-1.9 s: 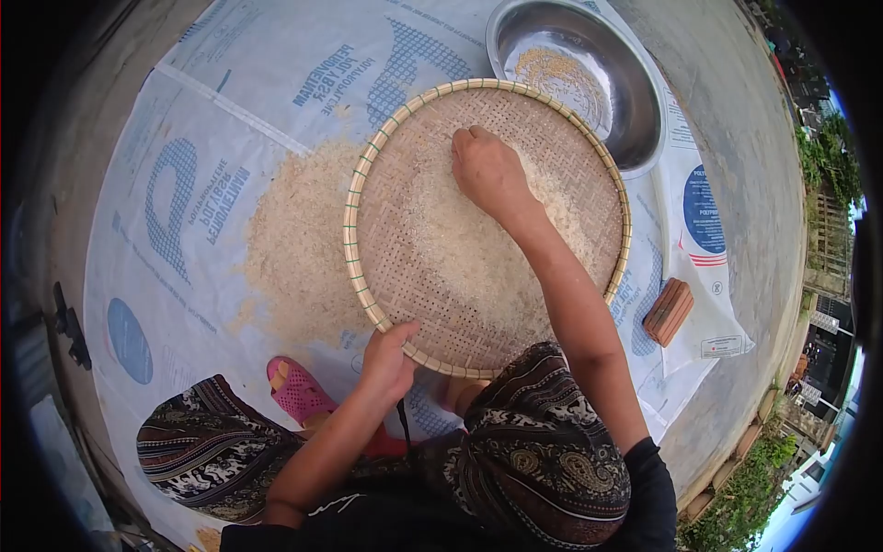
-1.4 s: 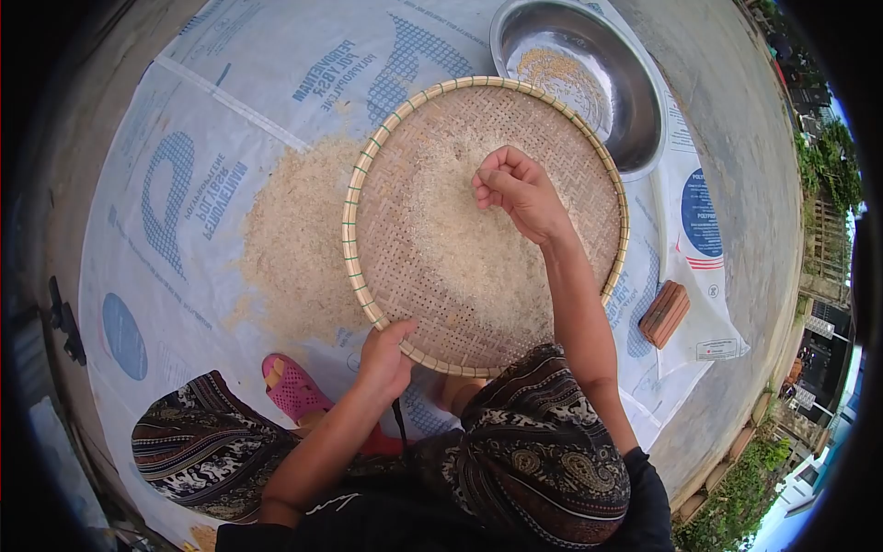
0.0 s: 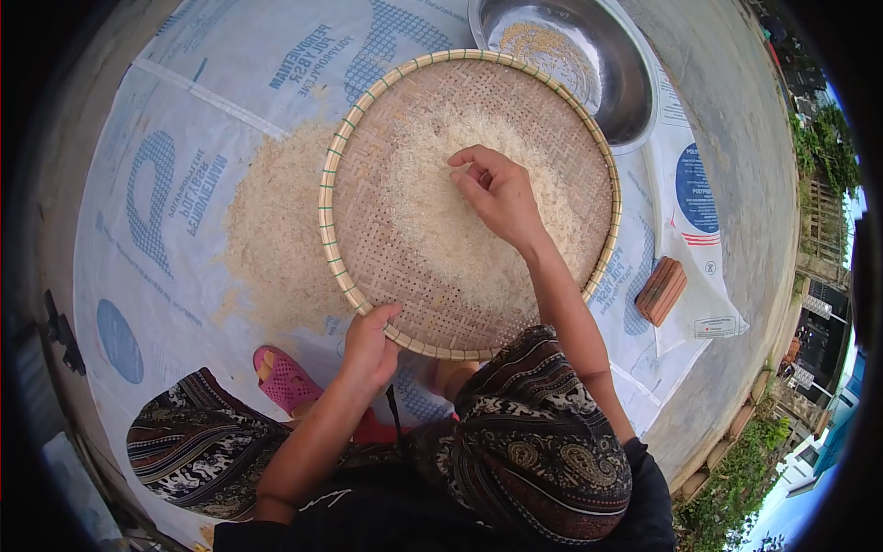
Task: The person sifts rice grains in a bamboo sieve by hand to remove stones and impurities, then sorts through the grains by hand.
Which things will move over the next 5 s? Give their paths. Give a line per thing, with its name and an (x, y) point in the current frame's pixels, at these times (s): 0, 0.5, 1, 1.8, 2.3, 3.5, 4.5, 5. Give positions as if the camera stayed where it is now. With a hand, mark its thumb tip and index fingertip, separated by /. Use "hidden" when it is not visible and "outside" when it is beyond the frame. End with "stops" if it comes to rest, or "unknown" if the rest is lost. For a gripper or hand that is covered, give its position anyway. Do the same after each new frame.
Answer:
right hand: (463, 179)/(460, 169) (462, 171)/(461, 166) (463, 145)/(456, 137) (472, 147)/(472, 149) (452, 161)/(449, 154) (444, 179)/(446, 173) (456, 171)/(457, 166) (452, 171)/(453, 165)

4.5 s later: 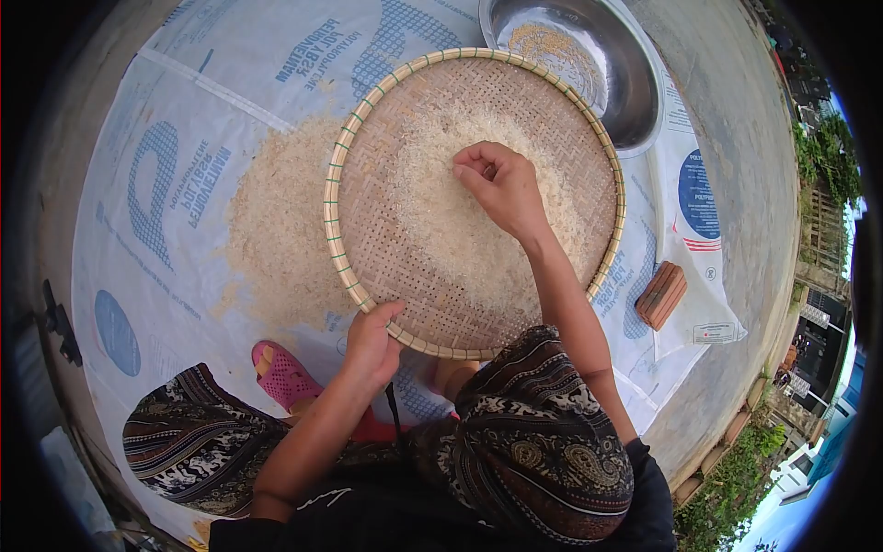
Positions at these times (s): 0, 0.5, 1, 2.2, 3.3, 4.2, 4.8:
right hand: (465, 170)/(466, 165) (461, 170)/(462, 164) (512, 159)/(507, 153) (506, 210)/(507, 202) (513, 215)/(511, 207) (542, 202)/(535, 200) (522, 198)/(524, 193)

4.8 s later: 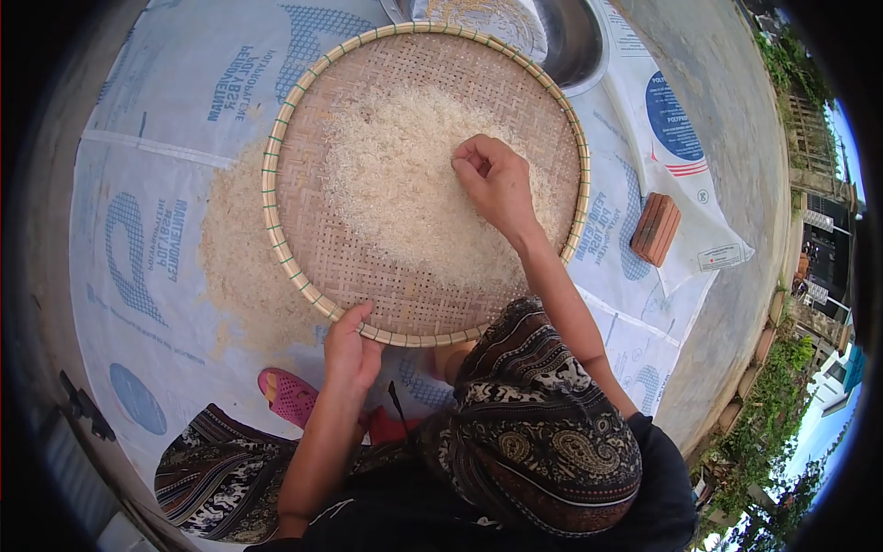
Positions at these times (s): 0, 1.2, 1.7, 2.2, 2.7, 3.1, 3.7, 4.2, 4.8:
right hand: (463, 165)/(464, 160) (485, 160)/(484, 160) (486, 168)/(486, 161) (494, 166)/(493, 165) (487, 197)/(487, 184) (487, 192)/(486, 182) (505, 174)/(494, 176) (510, 174)/(488, 171) (500, 189)/(483, 163)

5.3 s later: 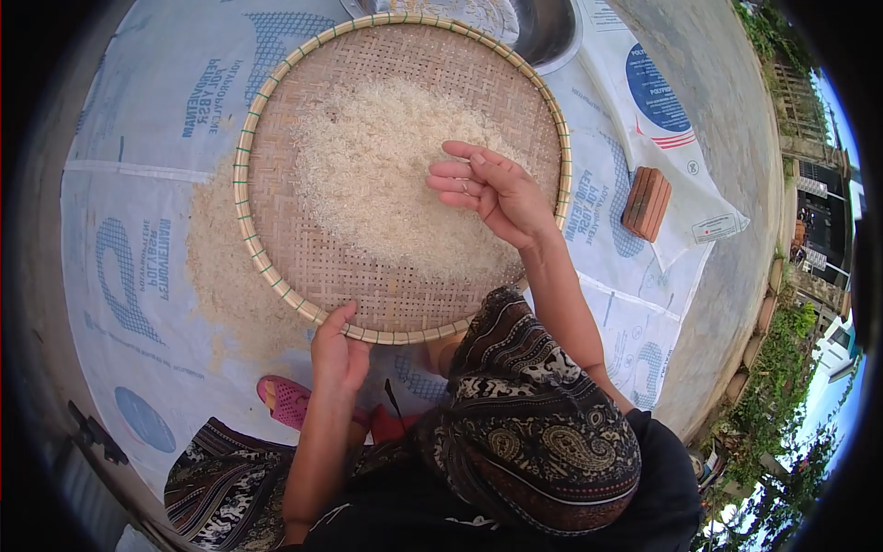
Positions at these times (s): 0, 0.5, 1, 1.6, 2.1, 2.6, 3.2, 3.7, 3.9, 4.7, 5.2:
right hand: (479, 158)/(449, 149) (478, 162)/(452, 151) (492, 150)/(458, 147) (555, 27)/(546, 26) (460, 175)/(459, 167) (464, 173)/(466, 170) (470, 177)/(475, 165) (486, 163)/(480, 152) (489, 157)/(472, 149) (567, 46)/(558, 41) (478, 171)/(474, 161)

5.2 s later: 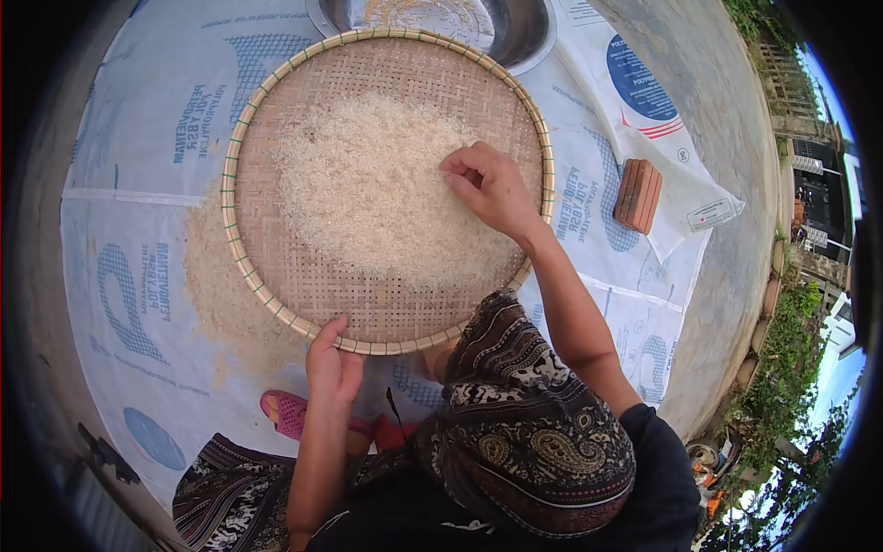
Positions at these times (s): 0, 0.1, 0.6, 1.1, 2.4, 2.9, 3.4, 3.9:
right hand: (456, 178)/(451, 168) (451, 180)/(444, 170) (448, 179)/(448, 173) (468, 162)/(466, 163) (479, 172)/(474, 164) (494, 178)/(494, 168) (481, 176)/(482, 169) (488, 163)/(482, 169)

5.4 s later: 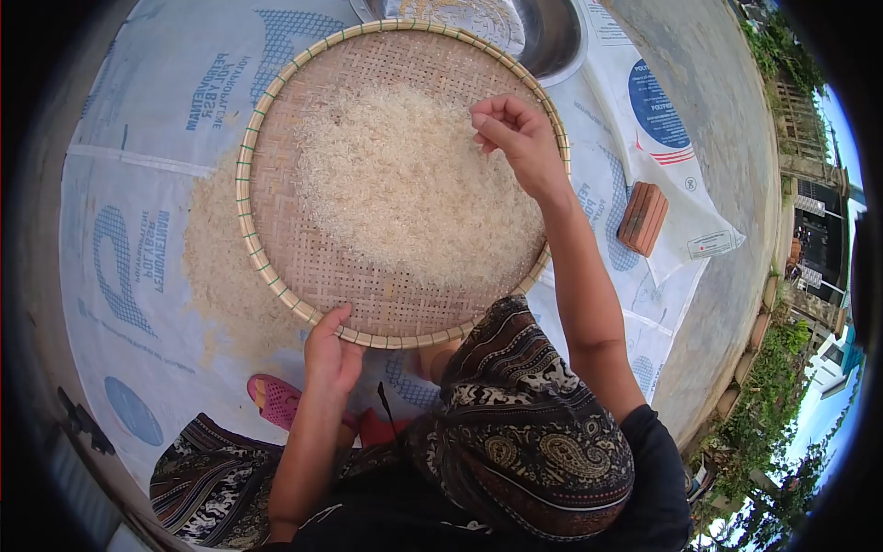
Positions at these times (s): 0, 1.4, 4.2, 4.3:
right hand: (482, 117)/(479, 114) (435, 203)/(436, 197) (454, 206)/(456, 197) (459, 205)/(460, 200)

